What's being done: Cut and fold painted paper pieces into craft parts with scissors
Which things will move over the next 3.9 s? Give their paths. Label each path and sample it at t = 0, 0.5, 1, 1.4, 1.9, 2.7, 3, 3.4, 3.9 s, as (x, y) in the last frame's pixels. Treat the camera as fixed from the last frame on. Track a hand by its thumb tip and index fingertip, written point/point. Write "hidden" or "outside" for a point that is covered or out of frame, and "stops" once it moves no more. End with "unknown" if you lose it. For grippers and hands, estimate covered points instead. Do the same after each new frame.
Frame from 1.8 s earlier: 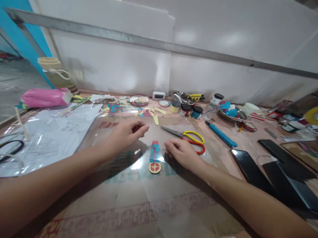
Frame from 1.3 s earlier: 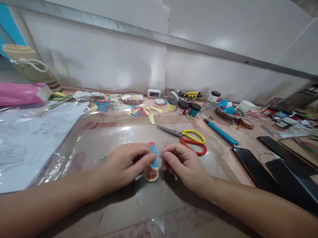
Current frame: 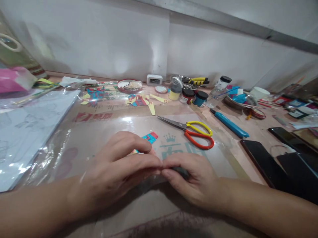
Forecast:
left hand: (155, 166)/(160, 166) (157, 166)/(157, 169) (155, 165)/(155, 167) (156, 163)/(156, 166) (154, 160)/(153, 160) (155, 159)/(157, 160) (154, 158)/(156, 162) (155, 159)/(157, 161) (153, 162)/(156, 165)

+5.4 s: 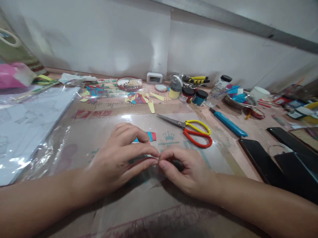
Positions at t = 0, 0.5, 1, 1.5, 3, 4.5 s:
left hand: (153, 157)/(157, 156) (153, 158)/(153, 161) (155, 155)/(159, 155) (146, 158)/(158, 158) (155, 158)/(149, 162) (151, 156)/(154, 154)

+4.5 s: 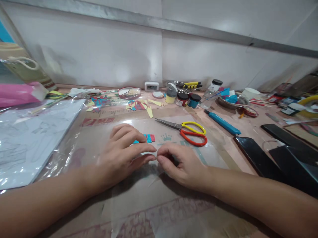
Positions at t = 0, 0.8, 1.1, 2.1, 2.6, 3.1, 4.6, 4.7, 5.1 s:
blue, red and yellow painted paper piece: (140, 139) (140, 139) (140, 139) (140, 139) (140, 139) (140, 139) (147, 143) (149, 142) (164, 143)
left hand: (150, 153)/(152, 151) (151, 158)/(150, 160) (152, 162)/(153, 161) unknown
right hand: (158, 158)/(157, 163) (156, 157)/(157, 166) (153, 158)/(156, 163) (161, 137)/(164, 142) (159, 138)/(163, 143) (158, 139)/(162, 143) (162, 136)/(159, 138) (165, 129)/(160, 132) (168, 128)/(168, 128)

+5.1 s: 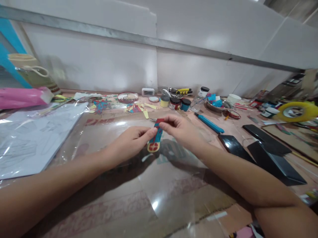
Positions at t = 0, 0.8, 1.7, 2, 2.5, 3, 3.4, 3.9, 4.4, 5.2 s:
blue, red and yellow painted paper piece: (156, 136) (166, 136) (154, 151) (157, 159) (156, 151) (155, 152) (155, 154) (155, 154) (157, 134) (150, 139)
left hand: (156, 128)/(150, 143) (150, 140)/(146, 142) (145, 138)/(141, 139) (145, 139)/(141, 139) (145, 139)/(141, 139) (145, 138)/(142, 139) (144, 139)/(141, 140) (144, 139)/(141, 140) (144, 119)/(142, 122) (152, 131)/(148, 139)
right hand: (159, 123)/(159, 124) (159, 121)/(164, 126) (152, 138)/(154, 141) (154, 144)/(156, 144) (153, 137)/(157, 139) (151, 139)/(155, 142) (151, 141)/(153, 145) (151, 144)/(152, 137) (152, 138)/(153, 139) (147, 142)/(151, 145)

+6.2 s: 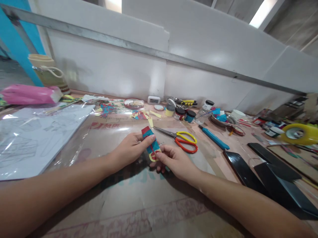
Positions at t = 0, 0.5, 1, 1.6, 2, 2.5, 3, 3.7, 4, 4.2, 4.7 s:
blue, red and yellow painted paper piece: (151, 143) (152, 141) (152, 140) (152, 141) (150, 144) (152, 139) (153, 146) (153, 146) (152, 138) (152, 136) (141, 107)
scissors with red and yellow handles: (177, 138) (177, 138) (177, 138) (177, 138) (177, 138) (177, 138) (177, 138) (177, 138) (177, 138) (178, 136) (184, 128)
left hand: (156, 136)/(153, 150) (156, 141)/(153, 148) (157, 144)/(152, 150) (158, 144)/(153, 150) (157, 141)/(150, 151) (157, 140)/(153, 146) (155, 132)/(150, 146) (160, 146)/(156, 151) (156, 138)/(152, 143) (156, 136)/(151, 138) (146, 107)/(141, 111)
right hand: (151, 154)/(154, 158) (164, 142)/(157, 156) (157, 146)/(156, 153) (153, 156)/(153, 156) (150, 157)/(154, 159) (153, 151)/(156, 155) (152, 154)/(155, 157) (151, 153)/(156, 157) (166, 145)/(164, 147) (183, 140)/(177, 133) (176, 128)/(175, 123)

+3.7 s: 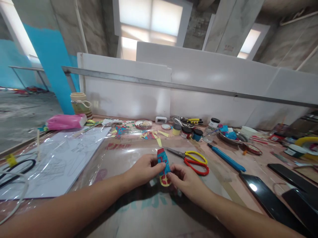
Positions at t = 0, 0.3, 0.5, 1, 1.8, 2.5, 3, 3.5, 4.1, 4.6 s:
blue, red and yellow painted paper piece: (163, 167) (161, 159) (161, 156) (152, 132) (146, 135) (141, 136) (141, 133) (137, 142) stops
scissors with red and yellow handles: (186, 157) (186, 157) (186, 156) (191, 148) (189, 153) (175, 169) (175, 170) stops
left hand: (169, 167)/(166, 172) (166, 158)/(162, 164) (165, 156)/(160, 159) (156, 132)/(152, 135) (164, 146)/(160, 162) (162, 140)/(163, 153) (159, 139)/(162, 153) (157, 140)/(158, 151) (155, 139)/(157, 152) (156, 139)/(159, 150)
right hand: (162, 174)/(166, 179) (175, 166)/(174, 168) (192, 160)/(185, 152) (183, 148)/(182, 143) (188, 148)/(174, 151) (168, 175)/(160, 168) (169, 177)/(160, 171) (171, 175)/(161, 173) (170, 178)/(163, 175) (172, 178)/(157, 169)

